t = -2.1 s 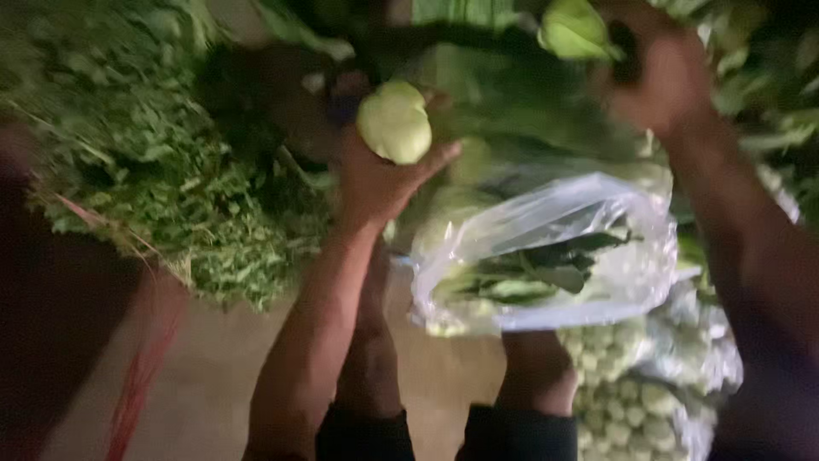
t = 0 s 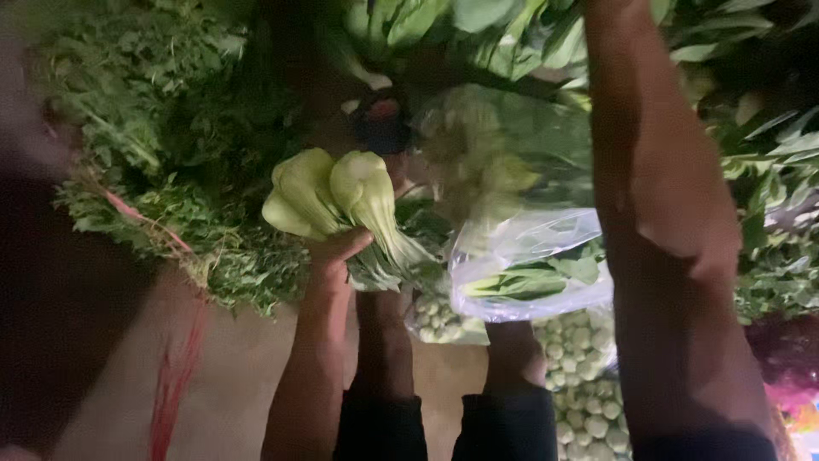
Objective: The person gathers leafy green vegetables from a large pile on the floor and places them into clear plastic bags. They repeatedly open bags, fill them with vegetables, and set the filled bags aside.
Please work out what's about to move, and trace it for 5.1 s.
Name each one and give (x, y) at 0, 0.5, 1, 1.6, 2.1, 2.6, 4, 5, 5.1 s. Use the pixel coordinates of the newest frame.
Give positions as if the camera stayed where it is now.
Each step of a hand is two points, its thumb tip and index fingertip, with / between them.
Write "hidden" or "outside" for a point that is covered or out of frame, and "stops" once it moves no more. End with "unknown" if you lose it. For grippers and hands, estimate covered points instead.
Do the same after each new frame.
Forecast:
clear plastic bag of bok choy: (512, 205) (512, 205) (512, 205) (547, 210) (537, 225) (496, 211) (554, 252) (567, 252) (571, 255)
bunch of bok choy: (339, 205) (294, 216) (467, 312) (527, 288) (535, 255) (567, 271) (540, 239) (514, 244) (514, 244)
left hand: (364, 235)/(347, 198) (287, 222)/(309, 184) (450, 344)/(431, 285) (538, 338)/(529, 275) (517, 293)/(538, 229) (574, 255)/(604, 212) (539, 232)/(550, 183) (518, 254)/(519, 231) (516, 253)/(522, 233)

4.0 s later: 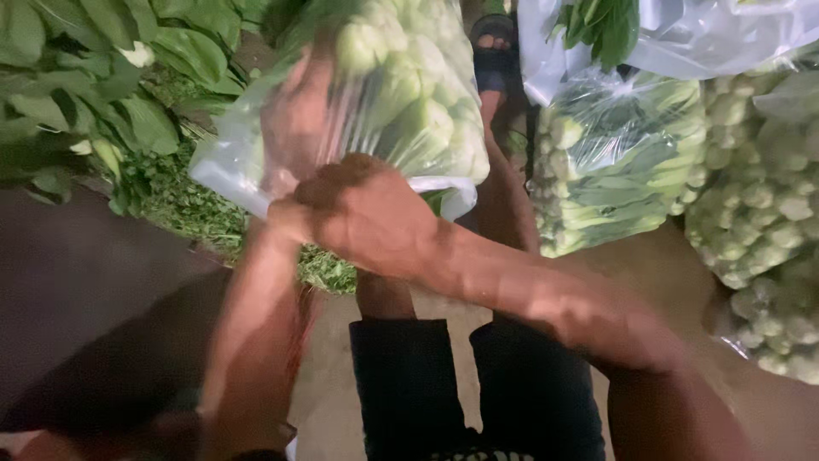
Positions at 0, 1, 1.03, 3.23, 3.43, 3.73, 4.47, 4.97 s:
clear plastic bag of bok choy: (365, 102) (369, 91) (374, 90) outside stops
bunch of bok choy: (390, 90) (365, 121) (368, 121) hidden hidden hidden hidden hidden
bunch of bok choy: hidden hidden hidden (101, 189) (89, 195) (118, 180) (122, 194) (204, 214)
left hand: (353, 91)/(317, 26) (414, 119)/(339, 109) (419, 119)/(346, 107) (94, 174)/(76, 155) (95, 182)/(57, 165) (137, 201)/(140, 158) (115, 208)/(122, 174) (229, 217)/(241, 196)
right hand: (306, 205)/(308, 214) (432, 218)/(432, 219) (439, 216)/(437, 213) unknown

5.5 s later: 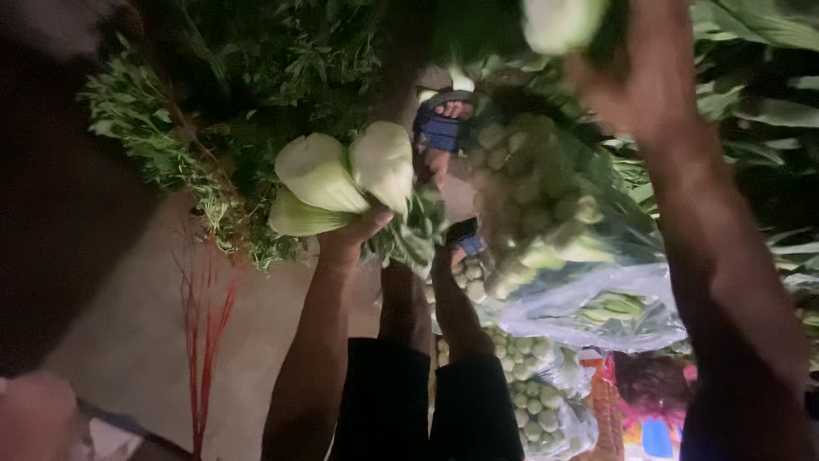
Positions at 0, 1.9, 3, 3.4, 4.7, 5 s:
clear plastic bag of bok choy: (569, 230) (608, 310) (589, 307) (561, 293) (541, 257) (541, 257)
bunch of bok choy: (352, 186) (555, 288) (567, 297) stops
left hand: (388, 208)/(361, 165) (566, 255)/(550, 250) (517, 348)/(514, 337) (488, 322)/(490, 293) (536, 405)/(547, 391) (550, 353)/(554, 332)
right hand: (586, 90)/(642, 6) (594, 265)/(594, 262) (495, 294)/(496, 286) (600, 319)/(623, 320) (596, 209)/(598, 213) unknown

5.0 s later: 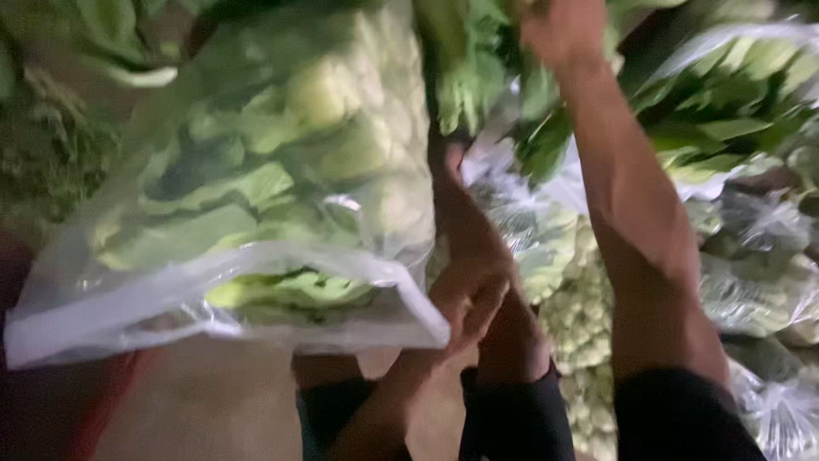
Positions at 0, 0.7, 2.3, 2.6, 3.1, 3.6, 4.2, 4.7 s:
bunch of bok choy: hidden (512, 309) (467, 201) (524, 244) (485, 280) (401, 301) (394, 309) (427, 336)
left hand: (509, 299)/(499, 260) (498, 301)/(475, 242) (492, 248)/(471, 187) (528, 288)/(509, 232) (506, 319)/(480, 260) (408, 342)/(404, 302) (399, 351)/(390, 309) (439, 382)/(421, 325)

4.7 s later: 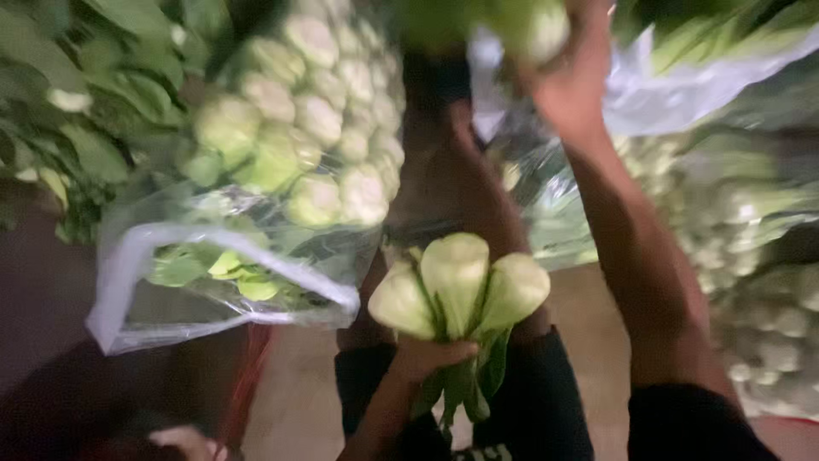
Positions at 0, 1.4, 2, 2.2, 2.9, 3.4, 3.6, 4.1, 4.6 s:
clear plastic bag of bok choy: (262, 179) (284, 188) (217, 211) (209, 219) (260, 167) (256, 195) (254, 197) (241, 201) (271, 212)
bunch of bok choy: (457, 301) (234, 277) (244, 265) (260, 243) (240, 224) (279, 251) (276, 227) (251, 219) (254, 267)
left hand: (472, 345)/(454, 291) (325, 285)/(284, 215) (244, 161)/(221, 134) (235, 135)/(244, 115) (308, 204)/(298, 175) (335, 236)/(301, 218) (333, 242)/(328, 223) (353, 225)/(325, 196) (380, 200)/(314, 163)

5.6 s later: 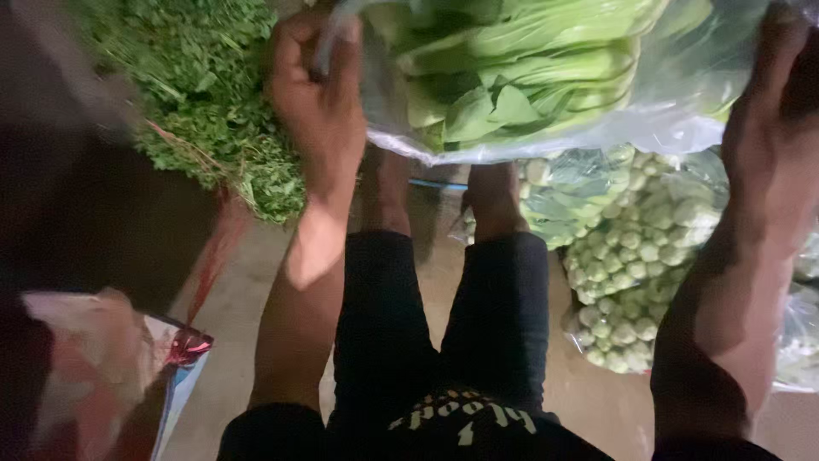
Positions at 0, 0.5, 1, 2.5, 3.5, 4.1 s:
clear plastic bag of bok choy: (537, 70) (498, 84) (498, 84) (504, 52) (553, 48) (528, 42)
large bok choy head: hidden hidden hidden outside (519, 8) (517, 28)
slender bok choy head: hidden hidden hidden (664, 58) (664, 58) (644, 84)
left hand: (360, 38)/(342, 18) (446, 7)/outside (547, 115)/(564, 63) (413, 173)/(424, 167) (569, 158)/(576, 103) (513, 78)/(480, 32)

